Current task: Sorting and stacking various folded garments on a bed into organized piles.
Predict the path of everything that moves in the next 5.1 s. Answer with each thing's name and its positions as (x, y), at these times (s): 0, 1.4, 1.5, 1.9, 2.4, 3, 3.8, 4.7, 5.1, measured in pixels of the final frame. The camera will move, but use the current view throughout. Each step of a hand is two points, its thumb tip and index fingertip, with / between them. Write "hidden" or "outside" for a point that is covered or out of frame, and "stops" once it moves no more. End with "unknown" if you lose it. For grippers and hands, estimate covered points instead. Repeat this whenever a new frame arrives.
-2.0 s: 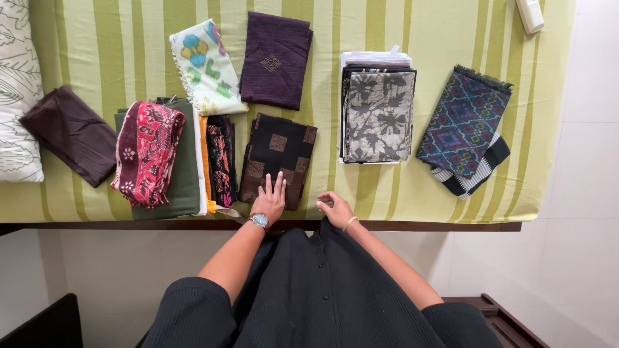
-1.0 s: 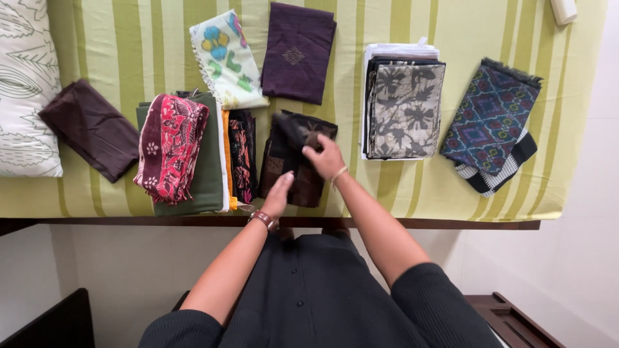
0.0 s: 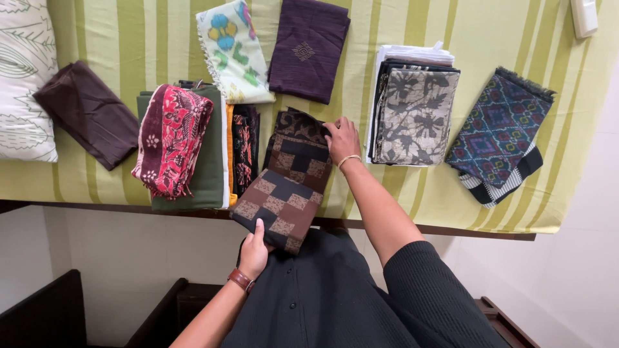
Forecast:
black and brown checked cloth: (287, 184) (292, 180) (298, 174) (308, 159) stops
grey floral batik cloth: (414, 116) (414, 116) (414, 116) (414, 116) (423, 102) (420, 108) (458, 66) (411, 115) (413, 115)
left hand: (257, 221)/(265, 236) (266, 211)/(280, 213) (276, 200)/(295, 195) (358, 190)/(360, 177) (386, 185)/(390, 166) (396, 162)/(416, 130) (440, 92)/(443, 55) (398, 171)/(416, 141) (303, 136)/(309, 115)
right hand: (327, 137)/(325, 127) (325, 140)/(321, 133) (337, 141)/(335, 133) (408, 167)/(421, 136) (424, 144)/(427, 117) (430, 156)/(425, 133) (420, 168)/(418, 150) (430, 170)/(432, 161) (348, 199)/(349, 196)

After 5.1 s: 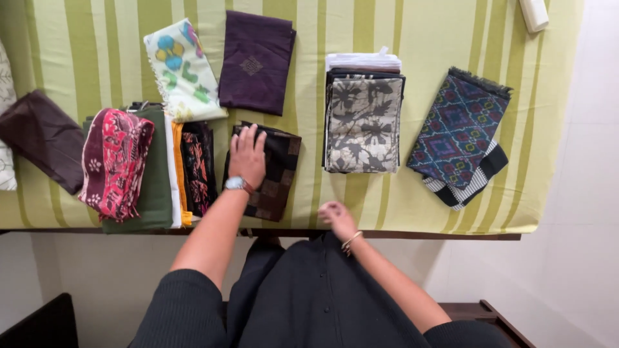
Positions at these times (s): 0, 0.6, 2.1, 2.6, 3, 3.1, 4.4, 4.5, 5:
left hand: (260, 150)/(262, 128) (254, 136)/(253, 127) (247, 156)/(233, 134) (252, 201)/(240, 181) (236, 193)/(236, 193) (237, 191)/(232, 185) (256, 191)/(260, 190) stops
right hand: (312, 210)/(315, 206) (293, 208)/(297, 212) (270, 147)/(266, 131) (292, 204)/(304, 195) (296, 210)/(301, 210) (296, 210)/(302, 212) (337, 176)/(353, 180) (359, 164)/(369, 174) (371, 150)/(379, 164)

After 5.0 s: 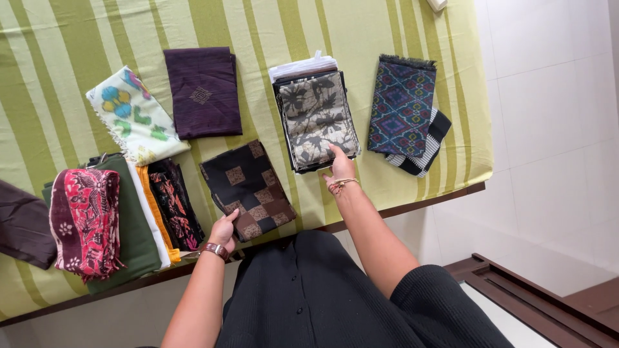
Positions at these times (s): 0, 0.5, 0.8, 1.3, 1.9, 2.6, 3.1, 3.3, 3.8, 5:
black and brown checked cloth: (248, 189) (247, 190) (246, 192) (248, 193) (247, 189) (316, 115) (311, 115) (308, 114) (308, 117) hidden
grey floral batik cloth: (318, 120) (319, 121) (318, 119) (315, 115) (379, 94) (471, 124) (470, 108) (464, 97) (450, 38) (334, 88)
left hand: (233, 211)/(235, 210) (232, 211)/(233, 210) (232, 213)/(232, 211) (232, 211)/(231, 211) (228, 193)/(224, 184) (293, 127)/(280, 115) (287, 123)/(276, 103) (289, 121)/(275, 101) (305, 153)/(281, 137) (302, 101)/(279, 96)
right hand: (327, 143)/(339, 154) (328, 143)/(337, 155) (333, 134)/(333, 148) (330, 135)/(325, 137) (404, 120)/(390, 113) (459, 160)/(447, 150) (451, 149)/(439, 139) (443, 142)/(431, 133) (413, 103)/(397, 92) (328, 141)/(331, 148)

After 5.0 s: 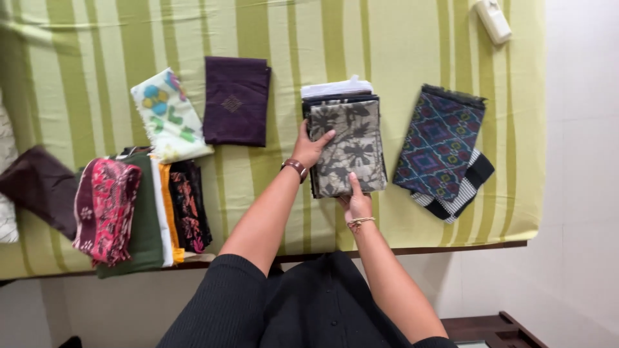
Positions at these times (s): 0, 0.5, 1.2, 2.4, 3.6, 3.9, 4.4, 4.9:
grey floral batik cloth: (347, 148) (303, 158) (303, 158) (303, 158) (303, 158) (303, 158) (304, 160) (312, 164)
purple cloth with diamond motif: (236, 101) (241, 99) (240, 98) (275, 195) (320, 179) (266, 230) (250, 233) (251, 234)
left hand: (333, 130)/(311, 120) (242, 124)/(223, 141) (239, 118)/(235, 133) (260, 230)/(255, 204) (292, 188)/(303, 184) (251, 224)/(256, 223) (240, 228)/(243, 227) (241, 228)/(245, 228)
right hand: (353, 174)/(356, 180) (357, 179)/(359, 184) (357, 181)/(358, 184) (307, 198)/(320, 178) (331, 184)/(336, 168) (330, 207)/(337, 178) (353, 185)/(349, 167) (354, 189)/(343, 166)

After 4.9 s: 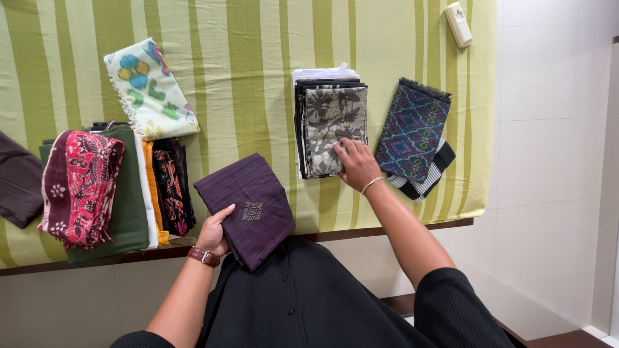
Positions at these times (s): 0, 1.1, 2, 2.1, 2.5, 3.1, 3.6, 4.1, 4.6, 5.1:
grey floral batik cloth: (336, 128) (467, 62) (428, 40) (429, 38) (389, 81) (354, 129) (349, 124) (340, 127) (308, 108) (308, 108)
purple cloth with diamond motif: (247, 210) (335, 124) (353, 125) (346, 125) (322, 152) hidden hidden hidden hidden hidden
black and white checked cloth: (433, 172) (433, 172) (433, 172) (433, 172) (433, 172) (433, 172) (433, 172) (433, 172) (433, 172) (454, 172)
left hand: (236, 204)/(239, 205) (320, 134)/(313, 115) (336, 133)/(331, 109) (327, 138)/(319, 116) (314, 150)/(305, 129) (311, 156)/(303, 137) (315, 143)/(300, 131) (321, 138)/(293, 134) (287, 178)/(276, 173) (292, 200)/(288, 191)
right hand: (341, 167)/(332, 146) (452, 81)/(463, 60) (423, 70)/(433, 46) (422, 70)/(430, 46) (372, 134)/(361, 114) (341, 168)/(330, 148) (347, 146)/(366, 123) (353, 143)/(361, 140) (411, 186)/(398, 194) (434, 179)/(440, 186)

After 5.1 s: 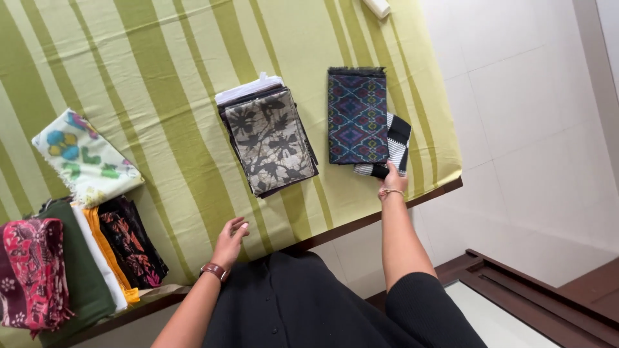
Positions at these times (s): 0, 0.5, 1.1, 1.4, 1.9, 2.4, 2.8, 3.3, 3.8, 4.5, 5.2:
black and white checked cloth: (393, 150) (371, 184) (225, 170) (259, 149) (253, 145) (254, 146) (227, 152) (178, 182) stops
pink patterned fringed scarf: (33, 272) (33, 272) (33, 272) (33, 272) (33, 272) (33, 272) (33, 272) (29, 272) (16, 268) (261, 138) (244, 145)
left hand: (249, 224)/(245, 215) (295, 220)/(320, 226) (240, 156)/(245, 150) (262, 136)/(237, 131) (259, 136)/(239, 127) (252, 137)/(237, 131) (195, 203)/(167, 180) (55, 287)/outside (5, 307)/(11, 294) (143, 280)/(156, 252) (114, 303)/(59, 277)
right hand: (390, 158)/(400, 163) (378, 200)/(398, 184) (283, 192)/(296, 165) (277, 165)/(299, 140) (290, 123)/(292, 117) (285, 123)/(300, 99) (245, 163)/(245, 131) (203, 230)/(194, 202) (102, 292)/(104, 270) (253, 163)/(274, 135) (196, 192)/(196, 164)

